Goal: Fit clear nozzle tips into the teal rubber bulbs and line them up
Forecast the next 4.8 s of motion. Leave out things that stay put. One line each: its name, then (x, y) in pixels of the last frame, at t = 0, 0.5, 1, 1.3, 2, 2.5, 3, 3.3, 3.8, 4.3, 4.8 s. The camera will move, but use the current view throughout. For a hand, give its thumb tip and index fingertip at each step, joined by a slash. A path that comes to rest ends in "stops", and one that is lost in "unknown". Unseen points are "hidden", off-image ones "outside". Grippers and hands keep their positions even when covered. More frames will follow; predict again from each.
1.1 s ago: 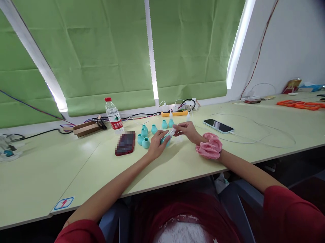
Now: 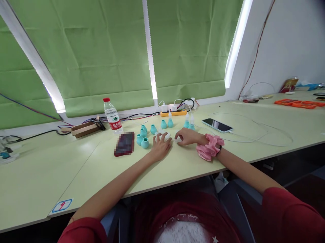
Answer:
clear nozzle tip: (178, 140) (177, 141) (176, 143) (175, 145) (173, 145) (172, 145) (171, 146) (171, 145) (169, 141) stops
right hand: (179, 143)/(176, 140) (179, 143)/(176, 143) (178, 145)/(173, 144) (179, 148)/(173, 145) (177, 148)/(172, 145) (176, 147)/(172, 145) (175, 145)/(172, 146) (174, 145)/(172, 145) (171, 144)/(168, 140) stops

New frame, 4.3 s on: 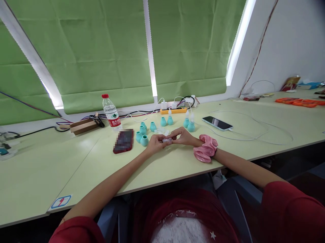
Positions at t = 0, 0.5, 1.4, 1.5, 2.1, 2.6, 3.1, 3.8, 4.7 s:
teal rubber bulb: (144, 141) (144, 141) (144, 141) (146, 141) (157, 143) (160, 140) (160, 141) (162, 142) (156, 136)
clear nozzle tip: (167, 140) (168, 140) (168, 139) (169, 135) (169, 136) (168, 138) (168, 140) (167, 140) (162, 134)
left hand: (172, 143)/(171, 142) (172, 145)/(172, 140) (172, 143)/(171, 139) (169, 141)/(166, 131) (161, 147)/(161, 144) (167, 143)/(165, 143) (168, 144)/(165, 142) (167, 144)/(165, 140) (162, 136)/(161, 132)

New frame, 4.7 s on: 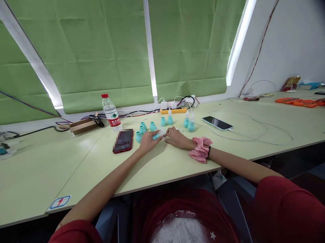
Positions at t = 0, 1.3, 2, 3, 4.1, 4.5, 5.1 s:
teal rubber bulb: (156, 136) (159, 141) (174, 123) stops
clear nozzle tip: (162, 134) (167, 138) (174, 115) stops
clear nozzle tip: hidden hidden hidden hidden (178, 133) (174, 134) (171, 142)
left hand: (162, 136)/(160, 131) (168, 142)/(166, 136) (159, 140)/(163, 134) (169, 143)/(171, 139) (170, 145)/(174, 141) (166, 143)/(169, 142) (163, 144)/(164, 143)
right hand: (166, 141)/(164, 137) (172, 140)/(170, 141) (174, 112)/(175, 115) (179, 135)/(177, 137) (180, 137)/(177, 136) (174, 137)/(174, 136) (174, 145)/(169, 143)

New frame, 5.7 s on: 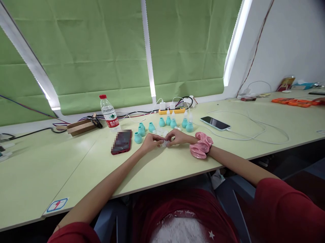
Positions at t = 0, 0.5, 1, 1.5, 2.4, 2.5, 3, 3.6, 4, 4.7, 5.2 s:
teal rubber bulb: (151, 128) (151, 128) (151, 128) (151, 128) (152, 129) (152, 130) (155, 135) (156, 146) (155, 146) (158, 148) (149, 141)
clear nozzle tip: (166, 142) (166, 143) (165, 141) (164, 136) (163, 136) (164, 137) (167, 129) (163, 143) (162, 143) (162, 146) (153, 137)
left hand: (165, 142)/(166, 141) (164, 142)/(166, 141) (164, 140)/(166, 138) (161, 137)/(165, 133) (158, 125)/(156, 120) (156, 123)/(151, 121) (159, 135)/(157, 132) (159, 148)/(158, 145) (159, 147)/(156, 147) (163, 149)/(158, 145) (155, 139)/(152, 140)
right hand: (168, 147)/(165, 143) (167, 147)/(165, 144) (166, 143)/(163, 140) (165, 140)/(164, 133) (164, 140)/(163, 137) (165, 141)/(163, 137) (168, 131)/(166, 130) (167, 146)/(162, 141) (163, 146)/(160, 145) (164, 147)/(164, 150) (161, 138)/(158, 128)

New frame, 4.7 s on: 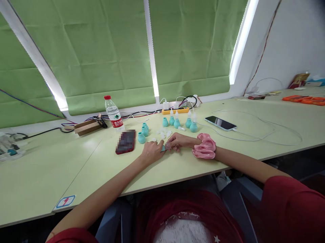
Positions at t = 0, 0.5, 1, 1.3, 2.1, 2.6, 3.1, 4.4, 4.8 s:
teal rubber bulb: (162, 148) (153, 141) (151, 140) (153, 141) (155, 143) (156, 142) hidden (157, 125) (157, 125)
clear nozzle tip: (166, 146) (157, 137) (154, 136) (157, 138) (162, 140) (162, 139) (162, 140) (156, 117) (157, 116)
left hand: (167, 149)/(162, 145) (159, 139)/(156, 140) (157, 137)/(154, 136) (159, 140)/(157, 136) (160, 143)/(161, 139) (161, 143)/(161, 138) (161, 143)/(161, 138) (156, 121)/(153, 117) (158, 120)/(154, 116)
right hand: (168, 147)/(168, 150) (165, 138)/(162, 128) (169, 136)/(165, 135) (170, 135)/(167, 133) (168, 141)/(164, 139) (168, 140)/(166, 141) (168, 139)/(171, 143) (174, 138)/(169, 136) (171, 138)/(170, 138)

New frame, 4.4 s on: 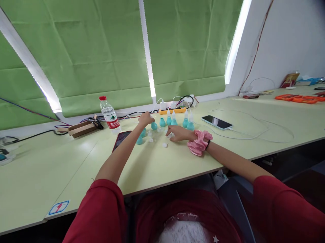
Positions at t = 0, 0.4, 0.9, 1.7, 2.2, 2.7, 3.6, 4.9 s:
left hand: (154, 121)/(150, 118) (155, 121)/(151, 117) (157, 144)/(160, 145) (162, 139)/(161, 136) (162, 139)/(160, 137) (159, 135)/(157, 134) (158, 136)/(160, 133) (159, 134)/(161, 132)
right hand: (172, 139)/(167, 137) (169, 139)/(167, 139) (162, 137)/(158, 132) (161, 130)/(163, 131) (162, 129)/(167, 132) (161, 134)/(160, 135) (161, 133)/(160, 134) (160, 139)/(160, 137)

